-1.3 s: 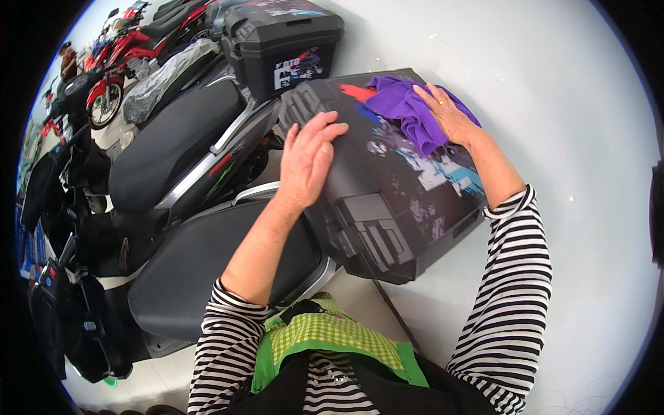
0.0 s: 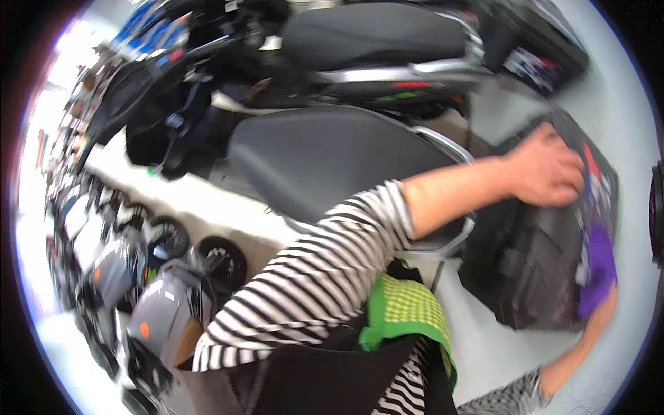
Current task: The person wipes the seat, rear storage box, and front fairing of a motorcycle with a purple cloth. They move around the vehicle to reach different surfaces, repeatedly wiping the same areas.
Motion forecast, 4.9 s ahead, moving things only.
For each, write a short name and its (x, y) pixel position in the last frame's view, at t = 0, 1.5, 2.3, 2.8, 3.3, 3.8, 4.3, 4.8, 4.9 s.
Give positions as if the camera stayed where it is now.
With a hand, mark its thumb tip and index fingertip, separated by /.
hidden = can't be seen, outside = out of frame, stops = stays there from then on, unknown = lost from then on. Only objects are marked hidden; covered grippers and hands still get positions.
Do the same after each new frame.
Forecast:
purple cloth: (598, 270) (472, 268) (462, 275) (450, 271) (437, 268) (423, 247) (402, 124) (315, 124) (368, 107)
left hand: (567, 197)/(571, 188) (287, 157)/(255, 169) (266, 154)/(238, 163) (255, 149)/(231, 152) (253, 146)/(230, 150) (256, 148)/(232, 152) stops
right hand: (608, 286)/(612, 272) (463, 250)/(463, 246) (456, 255)/(456, 253) (448, 240)/(449, 238) (441, 241)/(442, 239) (414, 249)/(417, 241) (383, 127)/(394, 115) (311, 148)/(313, 133) (360, 128)/(369, 117)

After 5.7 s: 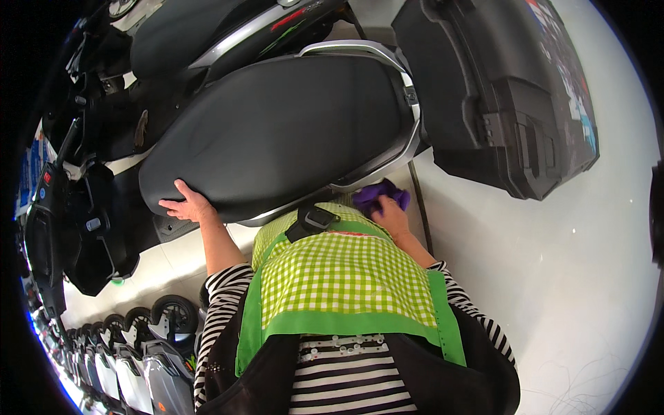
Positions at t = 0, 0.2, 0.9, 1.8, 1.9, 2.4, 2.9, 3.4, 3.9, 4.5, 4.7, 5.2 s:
purple cloth: (380, 197) (409, 196) (410, 148) (378, 78) (377, 85) (385, 133) (379, 118) (344, 60) (242, 82) (363, 47) (363, 59) (236, 156)
left hand: (178, 179)/(161, 203) (176, 178)/(158, 203) (177, 178)/(160, 202) (178, 179)/(160, 203) (178, 180)/(160, 203) (179, 180)/(162, 203) (183, 181)/(165, 204) (187, 180)/(168, 204) (189, 183)/(169, 205) (189, 180)/(168, 203) (191, 177)/(170, 201) (190, 187)/(171, 198)
right hand: (375, 211)/(380, 198) (429, 182)/(428, 177) (385, 161)/(391, 156) (379, 72)/(383, 53) (375, 67)/(386, 55) (389, 109)/(402, 121) (385, 80)/(395, 83) (281, 55)/(291, 56) (184, 118)/(189, 110) (336, 57)/(343, 46) (332, 71)/(332, 58) (242, 210)/(228, 206)

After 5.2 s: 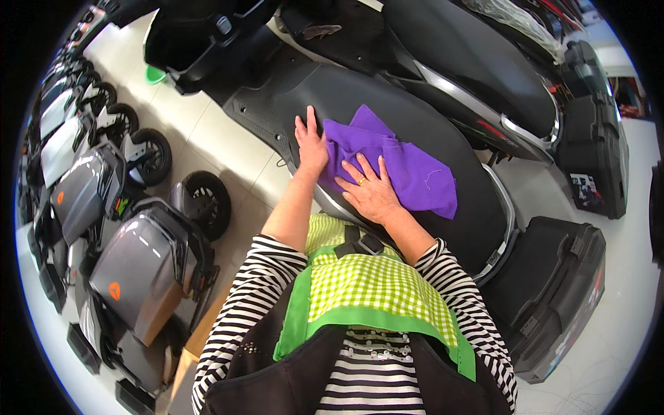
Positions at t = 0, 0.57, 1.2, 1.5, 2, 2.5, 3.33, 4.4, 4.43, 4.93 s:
purple cloth: (392, 164) (365, 141) (349, 141) (351, 170) (324, 179) (306, 135) (300, 131) (307, 187) (307, 185) (319, 195)
left hand: (331, 127)/(305, 110) (359, 190)/(330, 160) (342, 155)/(334, 156) (349, 204)/(342, 189) (329, 189)/(316, 179) (307, 140)/(302, 134) (301, 126)/(295, 122) (323, 188)/(315, 183) (323, 187)/(313, 180) (319, 198)/(322, 196)
right hand: (346, 194)/(340, 178) (350, 176)/(336, 159) (374, 122)/(365, 103) (356, 127)/(353, 94) (350, 135)/(351, 95) (349, 137)/(348, 96) (349, 141)/(348, 100) (351, 125)/(354, 89) stops

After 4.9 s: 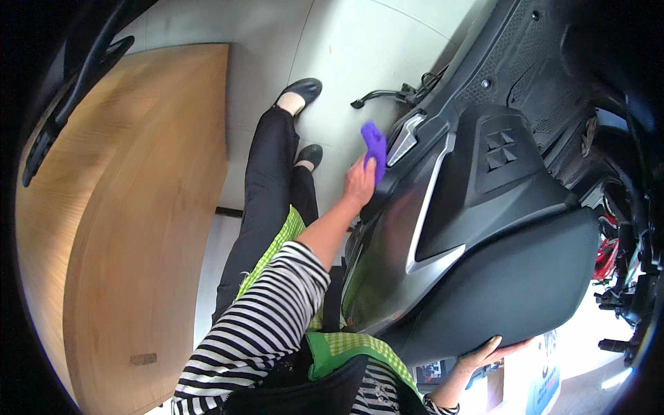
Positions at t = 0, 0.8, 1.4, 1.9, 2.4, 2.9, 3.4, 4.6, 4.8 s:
purple cloth: (375, 150) (449, 59) (341, 232) (403, 315) (482, 327) (527, 298) (405, 344) (339, 325) (349, 312)
left hand: (372, 159)/(373, 150) (469, 72)/(448, 56) (354, 202)/(352, 206) (437, 314)/(440, 302) (457, 330)/(474, 332) (511, 306)/(520, 299) (375, 349)/(377, 345) (401, 331)/(407, 330) (401, 328)/(403, 325)
right hand: (503, 337)/(533, 335) (495, 341)/(527, 340) (496, 320)/(534, 328) (459, 355)/(480, 350) (428, 329)/(446, 329) (363, 340)/(378, 343) (367, 340)/(373, 329) (352, 331)/(352, 323) (357, 321)/(357, 314)

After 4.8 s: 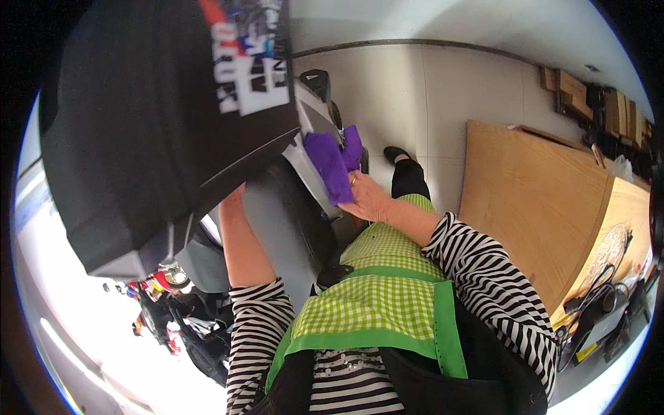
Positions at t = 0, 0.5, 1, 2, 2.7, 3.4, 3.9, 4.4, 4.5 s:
purple cloth: (332, 161) (320, 115) (291, 91) (316, 102) (354, 145) (340, 124) (336, 86) (347, 145) (352, 162)
left hand: (232, 154)/(221, 140) (223, 161)/(209, 153) (218, 169)/(207, 161) (213, 163)/(208, 156) (211, 167)/(213, 158) (217, 185)/(206, 170) (214, 180)/(213, 159) (211, 181)/(211, 164) (208, 181)/(207, 164)
right hand: (338, 203)/(332, 187) (318, 150)/(319, 129) (266, 70)/(262, 76) (296, 119)/(305, 102) (347, 135)/(348, 123) (329, 137)/(326, 134) (334, 93)/(330, 94) (347, 172)/(346, 172) (353, 184)/(351, 184)

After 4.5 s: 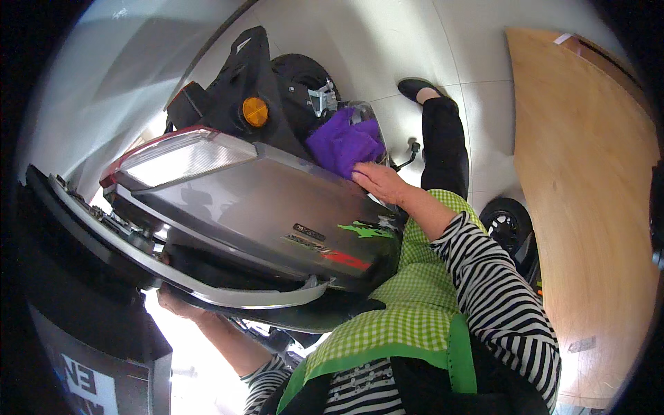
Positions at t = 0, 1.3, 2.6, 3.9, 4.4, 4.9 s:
purple cloth: (344, 142) (299, 78) (169, 127) hidden hidden hidden
left hand: (165, 292)/(161, 257) (163, 279)/(162, 256) (181, 250)/(174, 234) outside/(166, 388) outside/(140, 400) (166, 399)/(151, 402)
right hand: (353, 178)/(353, 173) (310, 76)/(298, 76) (150, 128)/(183, 110) unknown

